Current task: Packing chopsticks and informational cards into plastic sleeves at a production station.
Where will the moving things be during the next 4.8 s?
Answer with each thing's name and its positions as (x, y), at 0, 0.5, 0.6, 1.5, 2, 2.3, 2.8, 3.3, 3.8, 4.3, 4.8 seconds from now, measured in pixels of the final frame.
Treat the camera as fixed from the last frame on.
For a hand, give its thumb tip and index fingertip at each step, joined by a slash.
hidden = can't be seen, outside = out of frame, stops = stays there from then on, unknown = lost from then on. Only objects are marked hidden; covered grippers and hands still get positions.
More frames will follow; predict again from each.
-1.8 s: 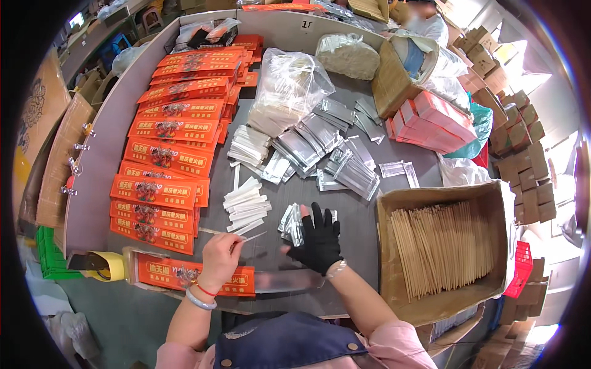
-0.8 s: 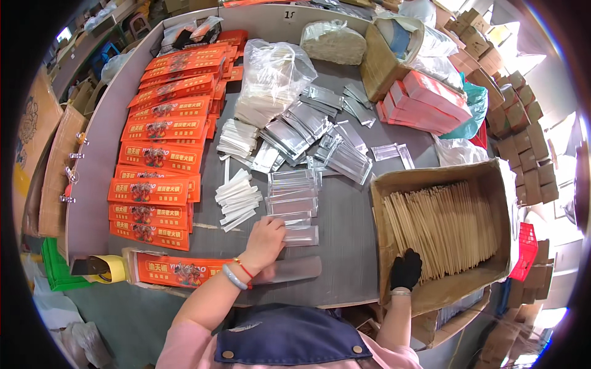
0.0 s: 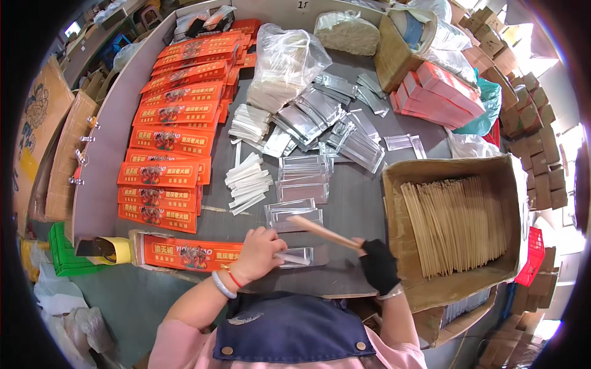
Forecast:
flat metal guide strip: (297, 256) (297, 256) (297, 256) (310, 259) (290, 256) (290, 256) (290, 256) (290, 256) (290, 256) (293, 254) (308, 253)
orange printed sleeve: (201, 254) (209, 258) (216, 256) (156, 218) (156, 218) (156, 218) (156, 218) (156, 218) (156, 218) (156, 218) hidden
orange printed sleeve: hidden hidden hidden (198, 256) (198, 256) (198, 256) (198, 256) (198, 256) (217, 255) (211, 256) (157, 217)
pair of wooden chopsticks: (331, 235) (293, 250) (293, 250) hidden hidden hidden hidden hidden hidden hidden hidden
pair of wooden chopsticks: hidden hidden hidden hidden hidden hidden hidden (324, 244) (291, 249) hidden hidden
silvery flat packet: hidden hidden hidden hidden hidden (301, 222) (298, 219) (288, 255) (289, 251) hidden hidden
white wrapped toothpick: hidden hidden hidden hidden (253, 204) (286, 212) (297, 211) (282, 255) hidden hidden hidden
left hand: (282, 264)/(284, 248) (273, 272)/(273, 241) (277, 269)/(278, 239) (262, 260)/(232, 228) (247, 214)/(242, 208) (276, 225)/(274, 220) (289, 233)/(288, 226) (260, 272)/(258, 246) (277, 267)/(277, 238) (265, 262)/(276, 253) (261, 260)/(234, 229)
right hand: (364, 248)/(363, 238) (319, 253)/(321, 245) (303, 257)/(305, 245) (310, 273)/(318, 245) (390, 239)/(401, 231) (416, 248)/(422, 246) (413, 250)/(419, 246) (361, 256)/(359, 247) (300, 258)/(304, 247) (295, 268)/(301, 240) (318, 268)/(326, 241)

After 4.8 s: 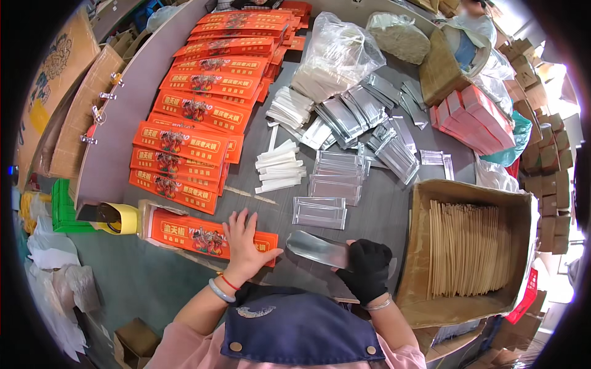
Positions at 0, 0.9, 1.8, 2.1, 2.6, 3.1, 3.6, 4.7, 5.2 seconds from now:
flat metal guide strip: (337, 256) (327, 253) (327, 253) (327, 253) (327, 253) (355, 244) (302, 255) (322, 253) (322, 253)
orange printed sleeve: (212, 239) (212, 239) (212, 239) (212, 239) (233, 240) (177, 168) (174, 187) stops
orange printed sleeve: hidden hidden hidden hidden hidden (214, 238) (214, 238) (214, 238) (230, 241)
pair of wooden chopsticks: hidden hidden (419, 226) (328, 244) (314, 245) hidden hidden hidden hidden
pair of wooden chopsticks: hidden hidden hidden hidden hidden hidden hidden (427, 232) (317, 250)
silvery flat packet: hidden hidden (319, 225) (308, 251) (312, 248) hidden hidden hidden hidden
white wrapped toothpick: hidden (274, 188) (316, 221) (303, 248) hidden hidden hidden hidden hidden
white wrapped toothpick: hidden hidden (271, 199) (271, 199) (271, 199) (271, 199) (271, 199) (317, 250) hidden
left hand: (278, 251)/(255, 215) (266, 193)/(265, 189) (303, 230)/(302, 223) (287, 258)/(288, 236) (293, 262)/(301, 231) (249, 209)/(251, 192) (278, 252)/(256, 214) (301, 252)/(301, 242) (290, 267)/(296, 238)
right hand: (336, 269)/(350, 244) (427, 264)/(434, 262) (434, 258)/(437, 250) (364, 262)/(360, 248) (325, 253)/(328, 241) (344, 260)/(362, 237) (295, 271)/(306, 243) (429, 260)/(434, 256) (325, 256)/(323, 245)

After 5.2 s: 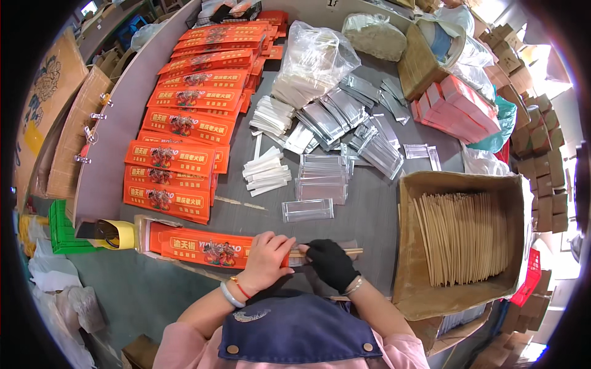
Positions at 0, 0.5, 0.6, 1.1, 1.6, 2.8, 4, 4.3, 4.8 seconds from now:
flat metal guide strip: (314, 252) (305, 252) (333, 240) (318, 257) (300, 250) (300, 250) (300, 250) (305, 254) (334, 251)
orange printed sleeve: (223, 250) (215, 248) (194, 207) (164, 202) (164, 202) (164, 202) (164, 202) (164, 202) hidden
orange printed sleeve: hidden hidden (208, 247) (208, 247) (208, 247) (208, 247) (226, 249) (223, 249) (169, 200)
pair of wooden chopsticks: hidden hidden hidden hidden hidden (349, 237) (306, 244) hidden hidden
silvery flat packet: (307, 209) (307, 209) (307, 209) (307, 209) (307, 209) (307, 209) (306, 249) hidden hidden
white wrapped toothpick: hidden hidden hidden hidden (269, 188) (297, 252) hidden hidden hidden
left hand: (284, 271)/(287, 242) (274, 256)/(280, 251) (248, 222)/(253, 217) (273, 256)/(244, 220) (261, 196)/(257, 193) (271, 267)/(272, 240) (288, 264)/(291, 233) (278, 262)/(292, 253) (270, 254)/(250, 222)
right hand: (317, 256)/(315, 246) (315, 264)/(324, 237) (330, 259)/(345, 234) (321, 272)/(331, 245) (423, 231)/(444, 228) (379, 255)/(376, 247) (325, 247)/(326, 240) (304, 266)/(315, 239) (328, 267)/(343, 243)

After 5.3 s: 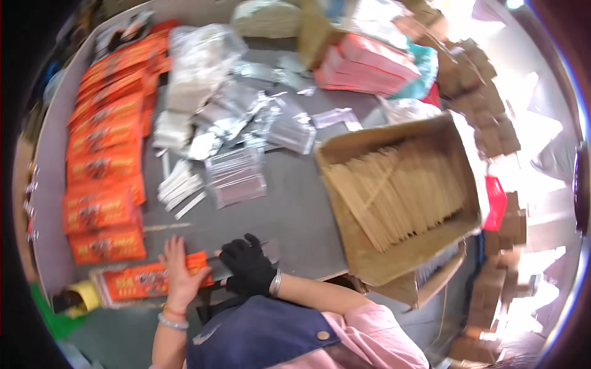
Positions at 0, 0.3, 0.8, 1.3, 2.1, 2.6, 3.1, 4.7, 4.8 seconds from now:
flat metal guide strip: (231, 263) (243, 262) stops
pair of wooden chopsticks: hidden hidden (349, 207) (318, 265) hidden hidden hidden hidden hidden
left hand: (207, 271)/(180, 239) (204, 263)/(188, 236) (203, 261)/(197, 243) (227, 260)/(225, 242) (279, 270)/(281, 251) (317, 254)/(323, 234) (354, 219)/(345, 196) (346, 232)/(342, 200) (343, 227)/(336, 195)
right hand: (232, 283)/(227, 251) (364, 214)/(389, 197) (375, 235)/(377, 233) (351, 299)/(351, 291) (346, 213)/(362, 189) (374, 186)/(402, 169) (380, 218)/(386, 204) (413, 255)/(414, 257) (417, 255)/(414, 254)

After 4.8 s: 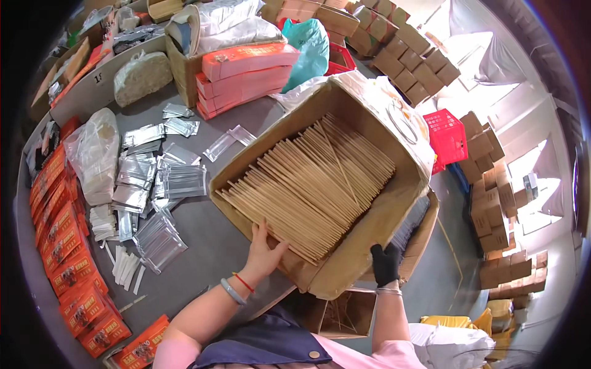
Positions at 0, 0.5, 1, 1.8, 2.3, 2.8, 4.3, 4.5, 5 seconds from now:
orange printed sleeve: (144, 347) (144, 347) (144, 347) (144, 347) (144, 347) (155, 338) (103, 333) stops
pair of wooden chopsticks: hidden hidden hidden (288, 197) (216, 298) hidden hidden hidden hidden
silvery flat packet: hidden hidden (180, 248) (174, 250) (201, 309) hidden hidden hidden hidden
silvery flat packet: hidden hidden hidden hidden hidden hidden hidden (171, 250) (188, 274)
white wrapped toothpick: (139, 280) (139, 280) (146, 273) (166, 247) (201, 313) hidden hidden hidden hidden
white wrapped toothpick: hidden hidden hidden hidden hidden hidden (153, 278) (168, 259) (184, 272)
left hand: (281, 242)/(261, 215) (254, 257)/(241, 234) (147, 282)/(143, 280) (172, 266)/(162, 256) (193, 330)/(174, 314) (203, 320)/(185, 299) (148, 288)/(146, 289) (164, 269)/(158, 262) (184, 285)/(177, 280)
right hand: (371, 240)/(370, 238) (295, 237)/(305, 219) (295, 237)/(300, 233) (269, 235)/(267, 232) (249, 283)/(238, 278) (206, 313)/(199, 297) (297, 241)/(301, 230) (301, 240)/(303, 232) (300, 234)/(303, 226)

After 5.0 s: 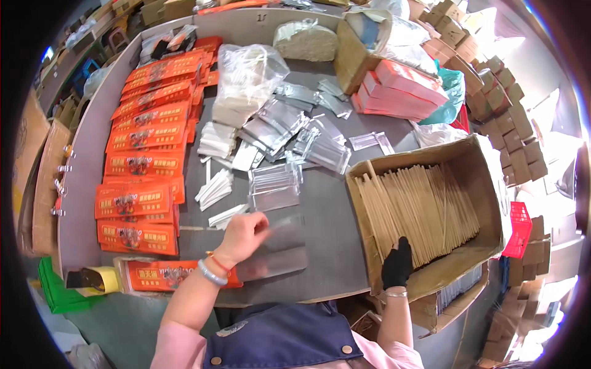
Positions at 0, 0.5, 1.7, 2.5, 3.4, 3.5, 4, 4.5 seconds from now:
flat metal guide strip: (270, 264) (270, 264) (281, 267) (266, 266) stops
orange printed sleeve: (183, 275) (194, 276) (133, 228) stops
orange printed sleeve: hidden hidden (184, 276) (184, 276) (184, 276) (184, 276) (198, 276) (198, 276)
silvery flat packet: (282, 232) (274, 266) hidden hidden hidden hidden hidden hidden
silvery flat packet: hidden hidden hidden (276, 200) (280, 206) (282, 233) (272, 273) hidden
white wrapped toothpick: hidden hidden hidden (251, 210) (276, 204) (285, 228) hidden hidden
left hand: (269, 239)/(266, 232) (255, 284)/(249, 258) (243, 272)/(212, 246) (239, 217)/(239, 215) (268, 218)/(268, 213) (272, 245)/(271, 238) (259, 289)/(255, 260) (255, 277)/(263, 264)
right hand: (391, 247)/(396, 241) (303, 263)/(297, 256) (299, 281)/(302, 254) (383, 251)/(392, 248) (384, 248)/(387, 247) (387, 250)/(391, 245) (294, 270)/(288, 261) (281, 277)/(283, 249)

